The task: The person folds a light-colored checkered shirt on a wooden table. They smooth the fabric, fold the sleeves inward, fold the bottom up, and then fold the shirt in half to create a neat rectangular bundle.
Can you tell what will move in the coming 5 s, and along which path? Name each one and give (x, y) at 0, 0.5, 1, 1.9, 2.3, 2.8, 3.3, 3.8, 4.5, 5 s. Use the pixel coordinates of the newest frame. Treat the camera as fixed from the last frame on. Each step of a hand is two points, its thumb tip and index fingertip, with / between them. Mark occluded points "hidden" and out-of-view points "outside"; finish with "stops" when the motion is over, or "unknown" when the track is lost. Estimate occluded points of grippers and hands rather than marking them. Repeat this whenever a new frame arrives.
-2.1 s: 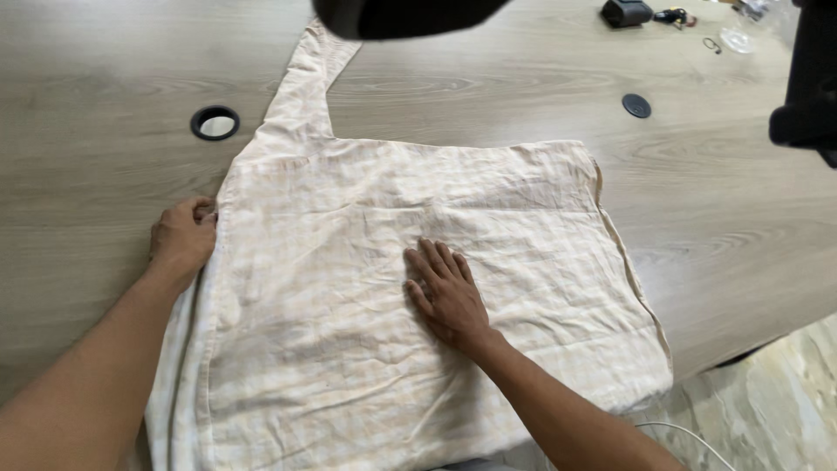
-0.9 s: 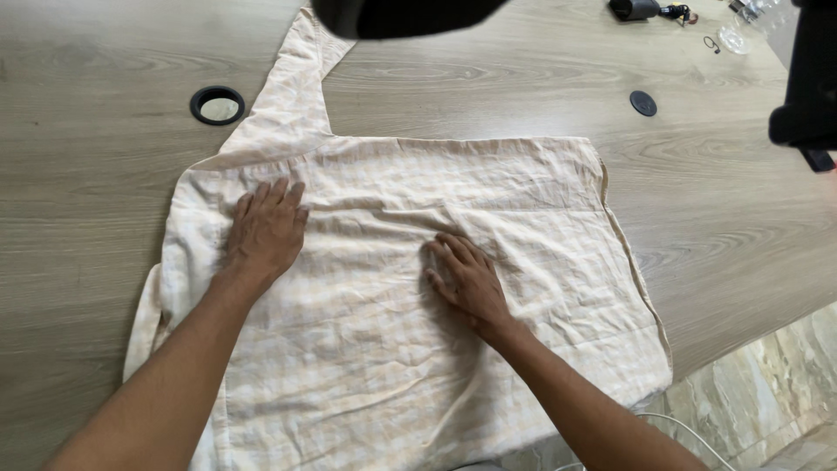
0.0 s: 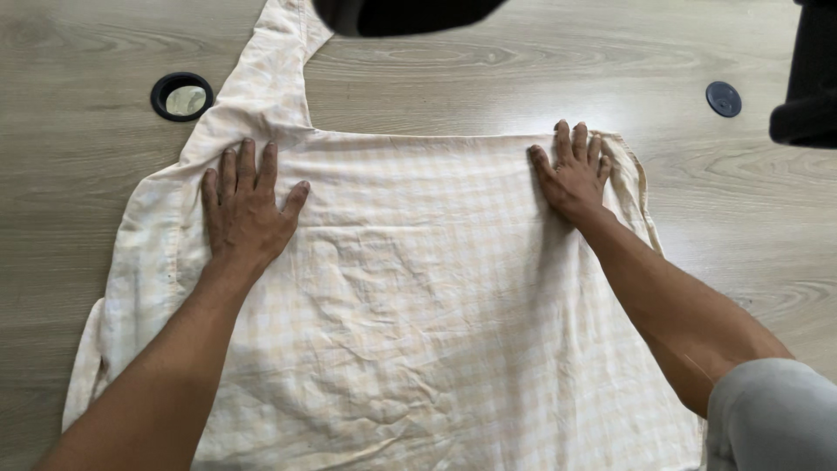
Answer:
light checkered shirt: (386, 288) (392, 304) (394, 326) (410, 386) (428, 437) (423, 430) (445, 424) (429, 390) (445, 434) (428, 418)
left hand: (303, 188)/(269, 144) (358, 262)/(339, 217) (315, 286)/(289, 242) outside/(380, 414) outside outside outside outside outside outside
right hand: (531, 150)/(564, 121) (447, 247)/(463, 197) (543, 257)/(568, 218) (504, 449)/(520, 390) outside/(685, 450) outside outside/(770, 470) (713, 465)/(706, 458) outside/(642, 456) outside/(675, 422)

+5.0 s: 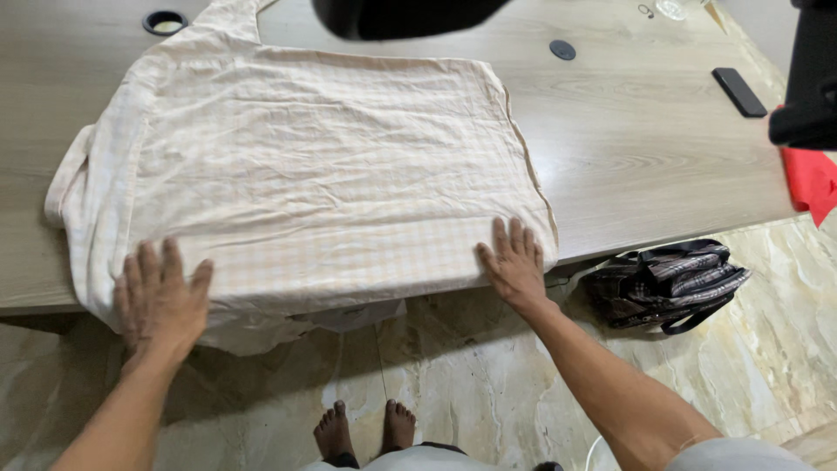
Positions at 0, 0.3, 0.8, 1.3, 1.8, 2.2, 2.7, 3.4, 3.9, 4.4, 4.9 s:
left hand: (209, 266)/(167, 237) (132, 266)/(81, 249) (229, 239)/(202, 208) (298, 198)/(294, 169) (322, 148)/(316, 126) (314, 103)/(301, 79) (295, 76)/(280, 57) (284, 92)/(271, 71) (352, 152)/(348, 130) (208, 162)/(183, 135) (335, 227)/(324, 192)
right hand: (478, 248)/(500, 218) (524, 250)/(553, 236) (412, 251)/(434, 218) (365, 200)/(381, 170) (348, 149)/(354, 124) (376, 98)/(383, 78) (440, 81)/(456, 70) (448, 94)/(457, 79) (365, 151)/(371, 129) (480, 152)/(496, 137) (405, 223)/(412, 190)

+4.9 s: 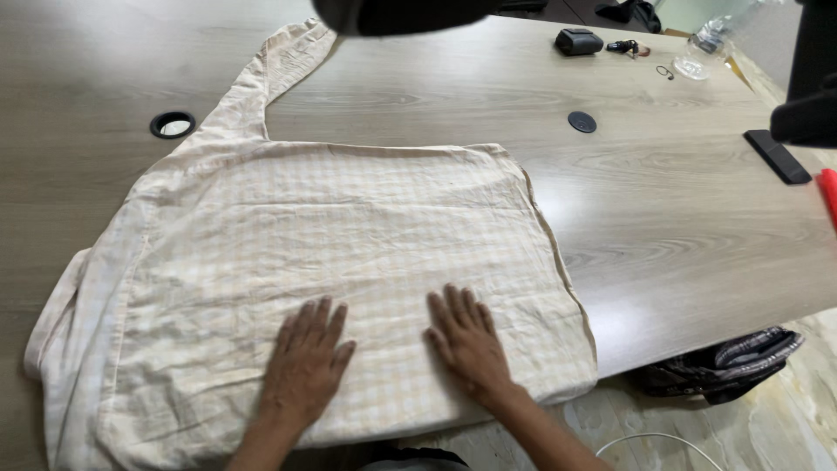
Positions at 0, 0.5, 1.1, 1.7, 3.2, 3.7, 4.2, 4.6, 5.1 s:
light checkered shirt: (327, 272) (334, 269) (330, 282) (326, 304) (316, 244) (318, 248) (319, 239) (312, 231) (319, 235)
left hand: (354, 343)/(341, 301) (124, 448)/(52, 439) (160, 470)/(148, 461) outside (278, 294)/(283, 280) (349, 309)/(338, 274) (245, 297)/(244, 282) (267, 283)/(259, 268) (402, 311)/(389, 274)
right hand: (429, 330)/(435, 289) (602, 377)/(617, 363) (586, 376)/(577, 379) (605, 387)/(608, 382) (493, 291)/(506, 260) (511, 286)/(520, 248) (548, 253)/(544, 247) (534, 241)/(534, 225) (441, 294)/(447, 254)

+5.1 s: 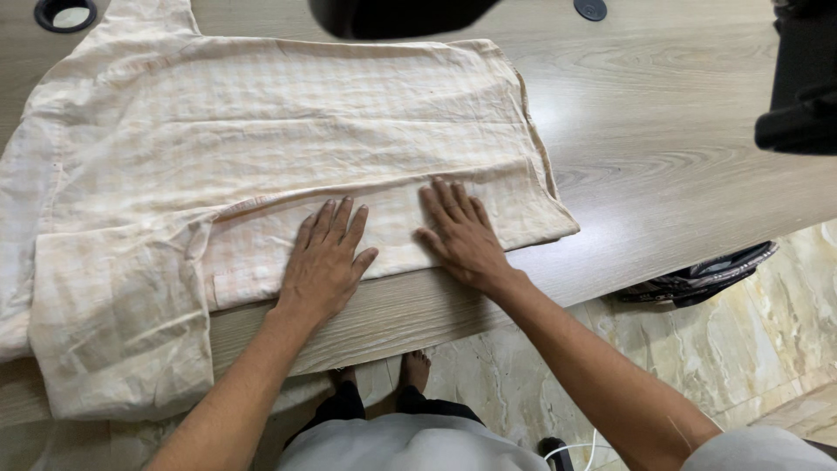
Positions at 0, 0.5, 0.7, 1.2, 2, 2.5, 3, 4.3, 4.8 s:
light checkered shirt: (277, 164) (293, 165) (302, 160) (278, 184) (283, 193) (269, 219) (259, 239) (245, 275) (252, 298)
left hand: (375, 251)/(361, 209) (353, 271)/(338, 230) (332, 319)/(308, 273) (91, 458)/outside (107, 458)/(66, 423) outside/(97, 462) outside/(101, 462) outside outside
right hand: (419, 232)/(427, 187) (541, 213)/(552, 181) (561, 209)/(576, 178) (521, 307)/(560, 289) (216, 434)/(260, 386) outside/(187, 450) outside/(178, 451) outside outside

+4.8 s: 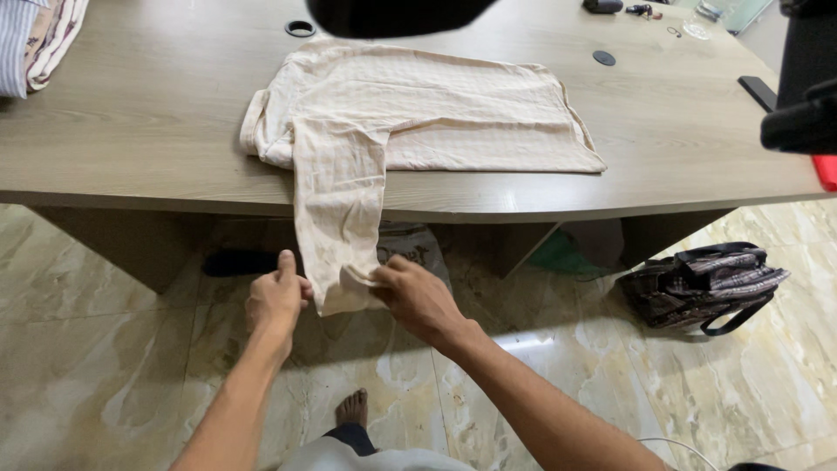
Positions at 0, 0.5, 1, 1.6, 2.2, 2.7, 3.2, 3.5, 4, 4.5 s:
light checkered shirt: (412, 115) (404, 112) (410, 116) (408, 128) (402, 117) (407, 121) (403, 121) (406, 121) (397, 133) (397, 134)
left hand: (289, 259)/(307, 292) (264, 171)/(262, 173) (285, 143)/(266, 129) (250, 155)/(240, 161) (261, 142)/(254, 145) (256, 168)/(251, 164) (248, 179)/(242, 171) (240, 154)/(235, 144) (405, 155)/(385, 135) (302, 174)/(264, 153)
right hand: (374, 290)/(373, 282) outside (399, 144)/(403, 129) (412, 127)/(416, 130) (423, 136)/(425, 120) (436, 159)/(440, 136) (462, 169)/(471, 147) (482, 167)/(492, 148) (512, 156)/(517, 137) (558, 160)/(567, 145)

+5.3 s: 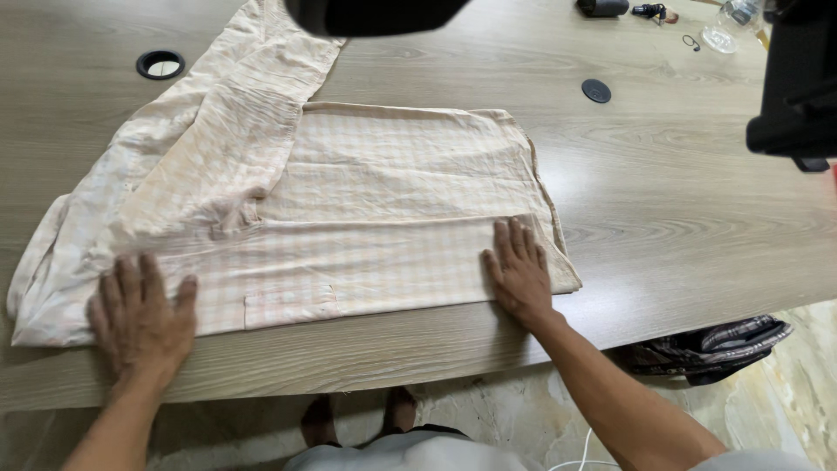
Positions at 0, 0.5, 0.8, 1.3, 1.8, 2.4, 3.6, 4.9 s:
left hand: (191, 279)/(139, 251) (270, 269)/(242, 229) (353, 280)/(342, 245) (158, 291)/(116, 254) (343, 266)/(331, 231) (187, 277)/(145, 238) (340, 252)/(328, 215) (148, 318)/(98, 281)
right hand: (487, 253)/(502, 220) (439, 260)/(463, 222) (394, 272)/(402, 234) (523, 265)/(544, 237) (387, 260)/(398, 223) (498, 246)/(518, 216) (493, 237)/(509, 208) (412, 263)/(433, 220)

